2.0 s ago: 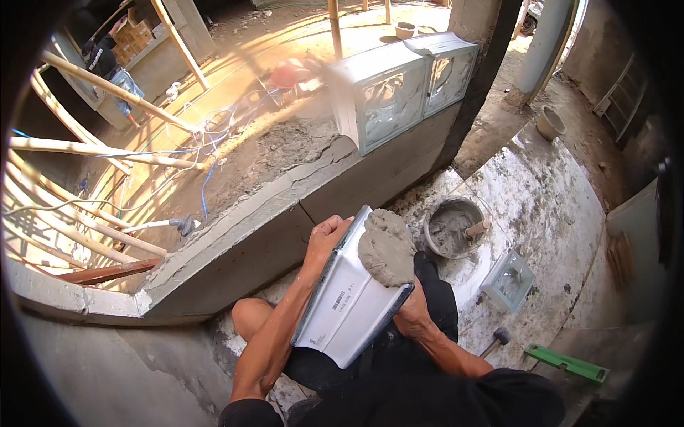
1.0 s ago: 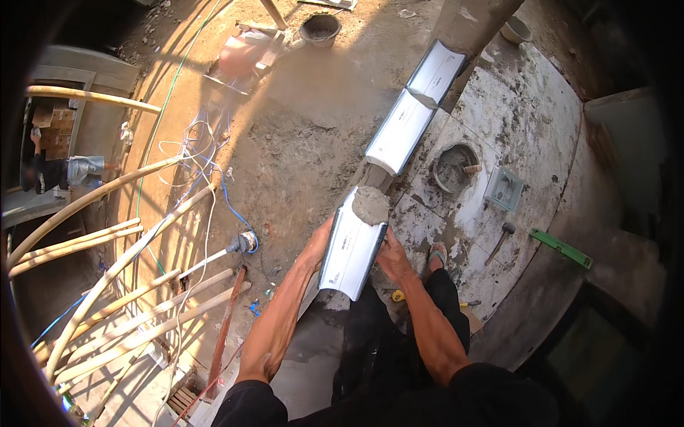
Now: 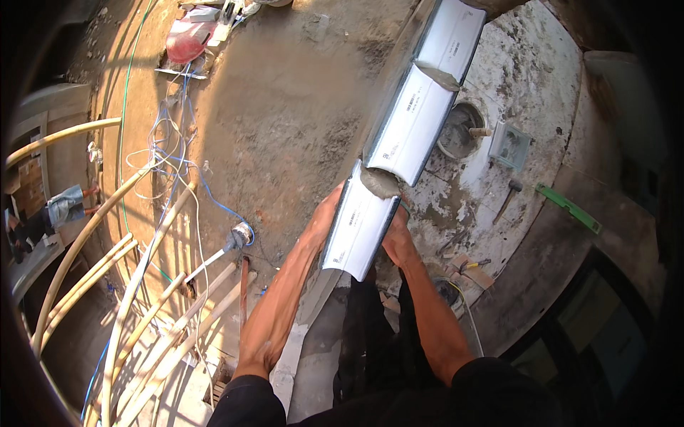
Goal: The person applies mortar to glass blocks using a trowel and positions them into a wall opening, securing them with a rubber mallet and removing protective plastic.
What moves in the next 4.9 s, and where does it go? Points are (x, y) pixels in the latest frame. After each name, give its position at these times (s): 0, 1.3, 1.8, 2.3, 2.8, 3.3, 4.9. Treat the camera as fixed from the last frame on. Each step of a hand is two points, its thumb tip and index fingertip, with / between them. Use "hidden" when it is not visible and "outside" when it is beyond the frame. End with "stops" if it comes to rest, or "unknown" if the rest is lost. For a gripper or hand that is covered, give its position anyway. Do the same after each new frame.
glass block with white edges: (361, 222) (368, 215) (366, 217) (369, 215) (366, 217) (366, 221) (351, 213)
left hand: (343, 185)/(358, 188) (357, 181)/(355, 179) (353, 179)/(355, 178) (361, 177)/(359, 175) (359, 180)/(358, 176) (351, 177)/(364, 186) (311, 173)/(318, 175)
right hand: (382, 228)/(383, 195) (404, 224)/(392, 216) (401, 225)/(390, 216) (407, 222)/(396, 213) (404, 223)/(393, 214) (382, 214)/(385, 194) (370, 207)/(377, 192)

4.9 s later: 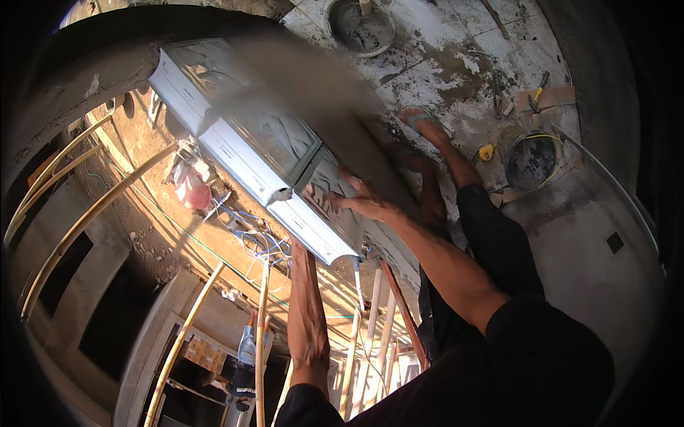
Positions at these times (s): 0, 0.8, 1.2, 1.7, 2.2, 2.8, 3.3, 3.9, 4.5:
glass block with white edges: (324, 213) (315, 219) (308, 221) (313, 216) (317, 213) stops
left hand: (291, 210)/(301, 201) (300, 207)/(317, 186) (313, 209)/(315, 187) (310, 211)/(315, 188) (313, 208)/(317, 188) (388, 250)/(397, 242) (409, 266)/(417, 260) (422, 266)/(431, 258) (317, 207)/(319, 187)
right hand: (325, 199)/(340, 168) (370, 159)/(362, 160) (372, 153)/(365, 161) (386, 155)/(378, 160) (377, 147)/(368, 150) (575, 181)/(575, 172) (544, 211)/(542, 200) (562, 178)/(554, 150) (348, 161)/(350, 161)

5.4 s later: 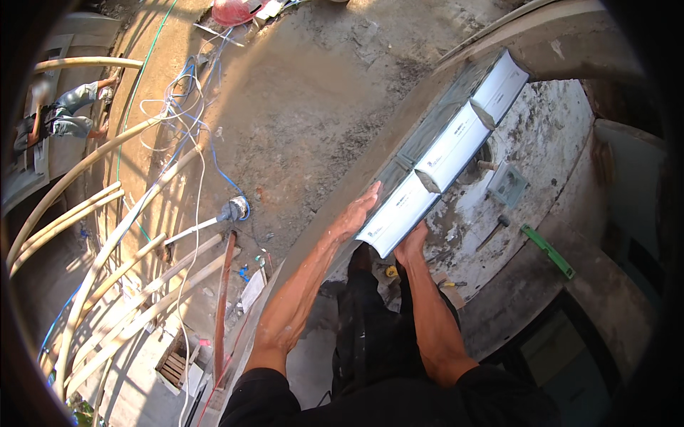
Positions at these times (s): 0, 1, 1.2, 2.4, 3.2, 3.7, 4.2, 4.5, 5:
glass block with white edges: (397, 209) (397, 210) (395, 210) (396, 211) (402, 213) (402, 213) (402, 213) (402, 213) (379, 225)
left hand: (375, 196)/(378, 184) (380, 183)/(384, 176) (385, 178)/(386, 169) (382, 176)/(385, 170) (448, 108)/(446, 103) (460, 118)/(449, 102) (460, 112)/(452, 99) (384, 136)/(378, 128) (345, 215)/(370, 224)
right hand: (416, 211)/(403, 201) (433, 198)/(420, 187) (431, 198)/(418, 186) (423, 200)/(411, 189) (484, 157)/(490, 144) (474, 148)/(485, 133) (480, 146)/(491, 132) (473, 186)/(474, 175) (464, 162)/(469, 157)

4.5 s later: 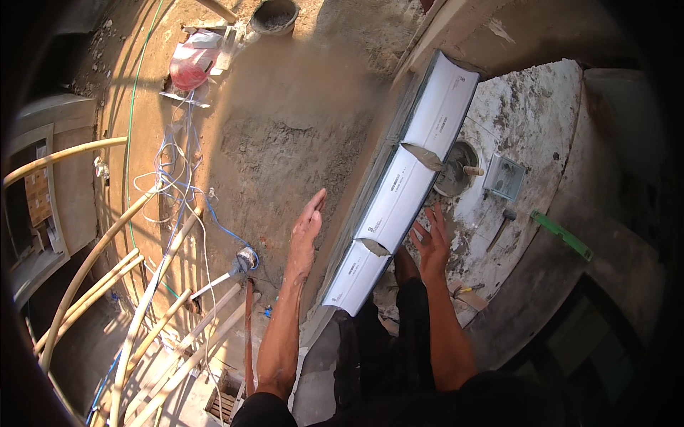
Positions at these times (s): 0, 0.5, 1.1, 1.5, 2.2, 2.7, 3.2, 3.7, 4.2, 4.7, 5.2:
left hand: (317, 211)/(320, 193) (317, 277)/(347, 275) (321, 279)/(347, 273) (325, 277)/(348, 270) (324, 277)/(346, 269) (325, 276)/(345, 269) (325, 275)/(346, 267) (327, 271)/(349, 262) stops
right hand: (438, 224)/(442, 204) (413, 210)/(430, 190) (388, 205)/(412, 186) (416, 189)/(462, 165) (418, 182)/(441, 155) (420, 180)/(439, 155) (420, 177)/(440, 153) (364, 243)/(348, 228) (360, 238)/(354, 227) stops

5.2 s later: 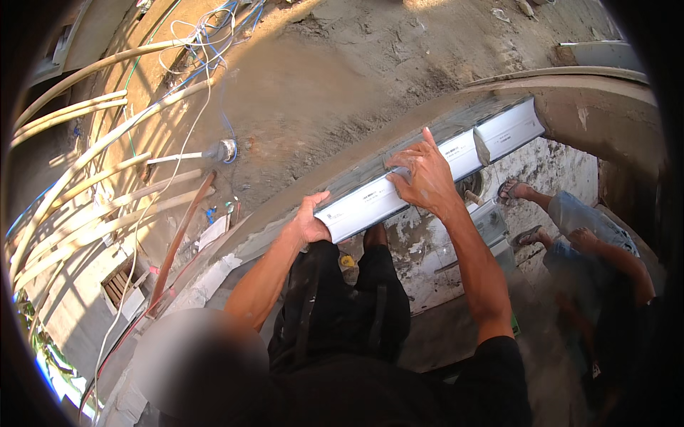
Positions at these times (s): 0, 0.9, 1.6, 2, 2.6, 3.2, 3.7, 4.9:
right hand: (393, 176)/(392, 164) (396, 178)/(393, 165) (396, 180)/(392, 167) (395, 179)/(392, 170) (396, 179)/(392, 167) (398, 179)/(394, 168) (396, 179)/(392, 168) (413, 209)/(436, 195)

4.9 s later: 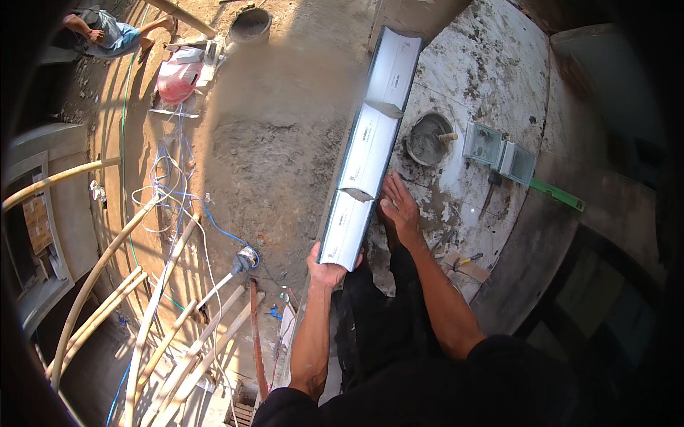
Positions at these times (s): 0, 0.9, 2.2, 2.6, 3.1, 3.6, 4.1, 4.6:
glass block with white edges: (345, 228) (341, 229) (348, 225) (343, 226) (325, 231) (299, 240) (302, 246) (322, 234)
rubber mallet: (489, 193) (489, 193) (489, 193) (489, 193) (489, 193) (486, 194) (489, 196) (493, 227)
left hand: (322, 240)/(345, 229) (320, 239)/(343, 228) (323, 237)/(344, 226) (315, 242)/(342, 229) (310, 255)/(321, 238) (297, 265)/(305, 251) (304, 268)/(309, 253) (307, 262)/(324, 242)
right hand: (385, 199)/(398, 170) (371, 213)/(372, 188) (415, 213)/(419, 199) (466, 292)/(460, 298) (498, 288)/(484, 292) (478, 214)/(485, 216) (480, 213)/(485, 211) (494, 232)/(489, 236)

